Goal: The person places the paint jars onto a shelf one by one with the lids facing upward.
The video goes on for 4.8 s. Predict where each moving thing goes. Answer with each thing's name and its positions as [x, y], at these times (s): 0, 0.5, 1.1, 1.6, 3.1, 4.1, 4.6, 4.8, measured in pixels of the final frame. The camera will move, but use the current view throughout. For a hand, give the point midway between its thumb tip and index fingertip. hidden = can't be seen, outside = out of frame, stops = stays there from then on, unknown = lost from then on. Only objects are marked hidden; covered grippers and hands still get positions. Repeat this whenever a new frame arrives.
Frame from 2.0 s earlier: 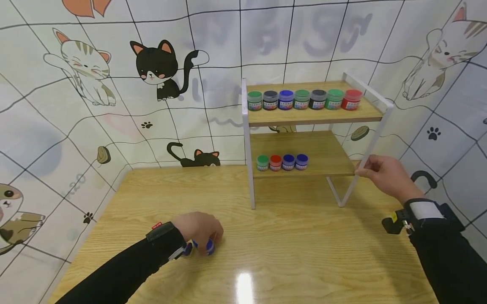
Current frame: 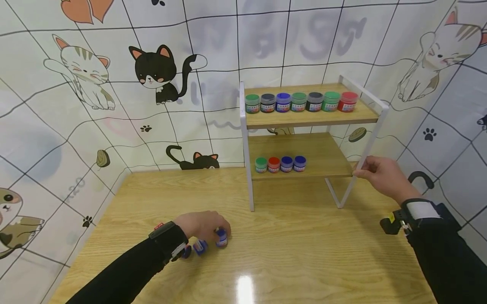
small blue paint jar: [221, 238] [224, 236] [233, 229] [242, 225] [293, 211] [314, 171] [315, 164] [315, 164]
left hand: [226, 239] [230, 237] [239, 228] [250, 226] [299, 212] [320, 170] [322, 162] [321, 162]

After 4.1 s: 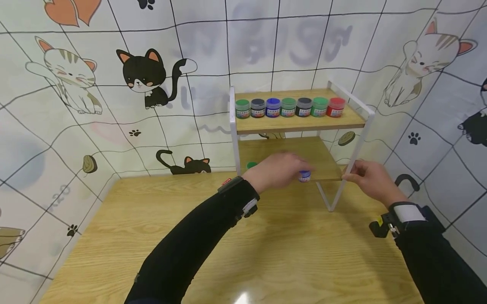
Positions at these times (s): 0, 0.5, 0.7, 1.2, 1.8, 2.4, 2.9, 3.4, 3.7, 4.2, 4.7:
left hand: [310, 174] [312, 165] [311, 166] [312, 168] [313, 168] [315, 170] [314, 187] [307, 215] [297, 227] [271, 229] [236, 230]

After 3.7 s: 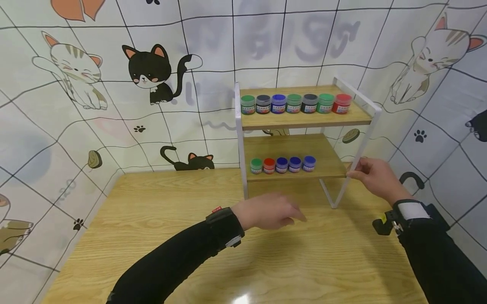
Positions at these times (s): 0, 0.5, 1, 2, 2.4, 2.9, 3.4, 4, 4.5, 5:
small blue paint jar: hidden hidden [195, 248] [192, 251] [193, 251] [201, 247] [210, 239] [214, 240] [218, 239] [223, 237]
left hand: [302, 223] [276, 225] [240, 226] [204, 249] [206, 250] [216, 248] [217, 242] [219, 241] [223, 239] [228, 237]

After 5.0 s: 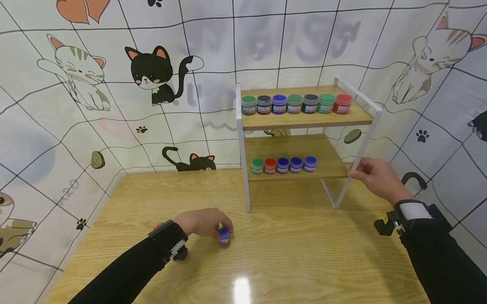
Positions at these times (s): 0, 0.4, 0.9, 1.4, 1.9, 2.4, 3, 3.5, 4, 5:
small blue paint jar: [224, 236] [236, 231] [251, 228] [269, 222] [293, 208] [311, 183] [325, 161] stops
left hand: [229, 238] [241, 232] [258, 231] [277, 224] [300, 211] [319, 186] [331, 163] stops

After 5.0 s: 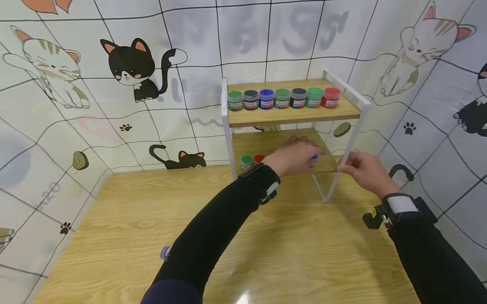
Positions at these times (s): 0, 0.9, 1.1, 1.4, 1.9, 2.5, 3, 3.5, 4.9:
small dark purple paint jar: [166, 253] [166, 253] [166, 253] [166, 253] [166, 253] [166, 253] [166, 253] [168, 255] [195, 242]
left hand: [323, 159] [311, 197] [302, 204] [286, 215] [253, 225] [210, 232] [184, 245] [173, 256] [201, 245]

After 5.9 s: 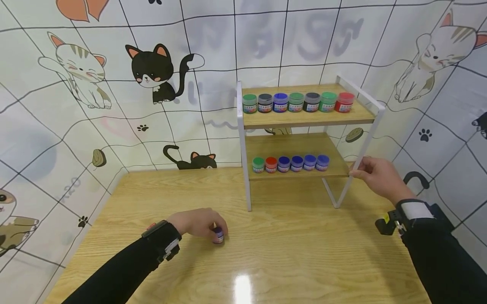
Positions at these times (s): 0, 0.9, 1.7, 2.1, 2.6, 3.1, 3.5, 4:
small dark purple paint jar: [218, 236] [243, 231] [275, 226] [294, 217] [321, 191] [331, 163] [336, 156] [338, 160]
left hand: [225, 239] [250, 236] [283, 229] [303, 220] [332, 192] [343, 164] [348, 154] [344, 161]

